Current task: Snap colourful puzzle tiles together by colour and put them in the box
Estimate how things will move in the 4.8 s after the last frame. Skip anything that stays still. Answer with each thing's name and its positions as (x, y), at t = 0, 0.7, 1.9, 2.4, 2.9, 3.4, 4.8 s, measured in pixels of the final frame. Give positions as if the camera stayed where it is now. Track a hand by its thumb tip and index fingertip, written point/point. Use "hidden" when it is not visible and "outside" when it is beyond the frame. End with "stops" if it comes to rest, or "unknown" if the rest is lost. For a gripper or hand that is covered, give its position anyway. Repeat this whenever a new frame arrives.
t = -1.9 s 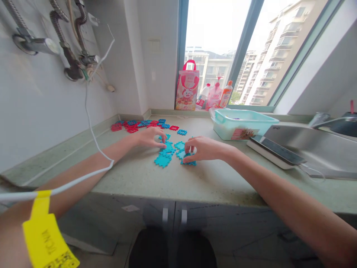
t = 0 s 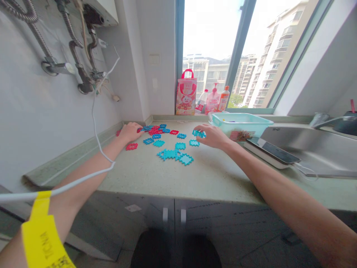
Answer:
teal puzzle tile: (199, 134) (198, 136) (191, 164) (190, 163) (195, 159) (195, 159) (189, 162)
teal puzzle tile: hidden (141, 132) (177, 167) (179, 166) (189, 187) (180, 165) (180, 163)
teal puzzle tile: (169, 154) (169, 154) hidden hidden hidden hidden (174, 149)
teal puzzle tile: (186, 159) (186, 159) hidden hidden hidden hidden (183, 149)
left hand: (143, 132)/(142, 129) (140, 135)/(141, 132) (173, 173)/(177, 162) (179, 168)/(174, 166) (179, 205)/(186, 181) (185, 159)/(171, 164) (167, 149)/(176, 148)
right hand: (198, 137)/(194, 131) (197, 140)/(192, 133) (192, 172)/(186, 165) (191, 170)/(184, 163) (195, 166)/(188, 157) (195, 166)/(189, 157) (187, 150)/(183, 148)

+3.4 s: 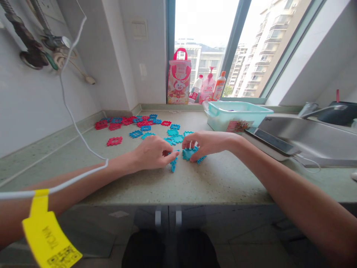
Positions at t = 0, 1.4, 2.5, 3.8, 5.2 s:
teal puzzle tile: (191, 153) (184, 157) (184, 157) hidden hidden
teal puzzle tile: (148, 136) hidden hidden (152, 136) (177, 139)
teal puzzle tile: hidden (166, 142) (175, 141) (179, 155) hidden
teal puzzle tile: hidden (176, 142) (188, 140) hidden hidden
left hand: (179, 155)/(163, 161) (158, 143)/(168, 142) (175, 148)/(176, 139) (149, 141)/(150, 134) (172, 141)/(171, 130)
right hand: (192, 162)/(184, 152) (181, 144)/(177, 142) (194, 130)/(188, 131) (191, 144)/(189, 139) (188, 132)/(185, 132)

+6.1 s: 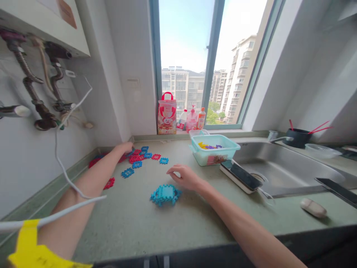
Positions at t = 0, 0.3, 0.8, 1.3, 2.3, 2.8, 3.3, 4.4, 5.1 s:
teal puzzle tile: hidden hidden (131, 149) (161, 164) hidden hidden hidden hidden hidden
stack of teal puzzle tiles: (166, 196) (166, 196) (166, 196) (166, 196) (166, 196) (166, 196) (169, 182) (214, 143) (209, 147)
left hand: (134, 154)/(135, 150) (131, 153)/(132, 151) (130, 150)/(131, 149) (156, 166)/(154, 166) (151, 170)/(153, 174) (151, 171)/(153, 175) (151, 170)/(154, 175) (153, 170)/(153, 176) (138, 164)/(138, 161)
right hand: (172, 175)/(167, 176) (172, 173)/(166, 175) (175, 170)/(169, 171) (168, 176)/(162, 165) (168, 203)/(162, 183) (168, 205)/(158, 186) (171, 189)/(162, 175) (213, 147)/(215, 141) (169, 162)/(164, 155)

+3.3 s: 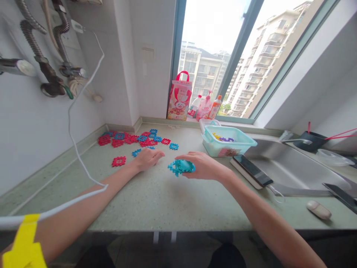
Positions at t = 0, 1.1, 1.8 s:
stack of teal puzzle tiles: (182, 167) (226, 134) (228, 138)
left hand: (163, 153)/(164, 158) (165, 154)/(163, 159) (149, 145)/(148, 142)
right hand: (184, 174)/(175, 160) (225, 139)/(227, 133) (181, 148)/(177, 140)

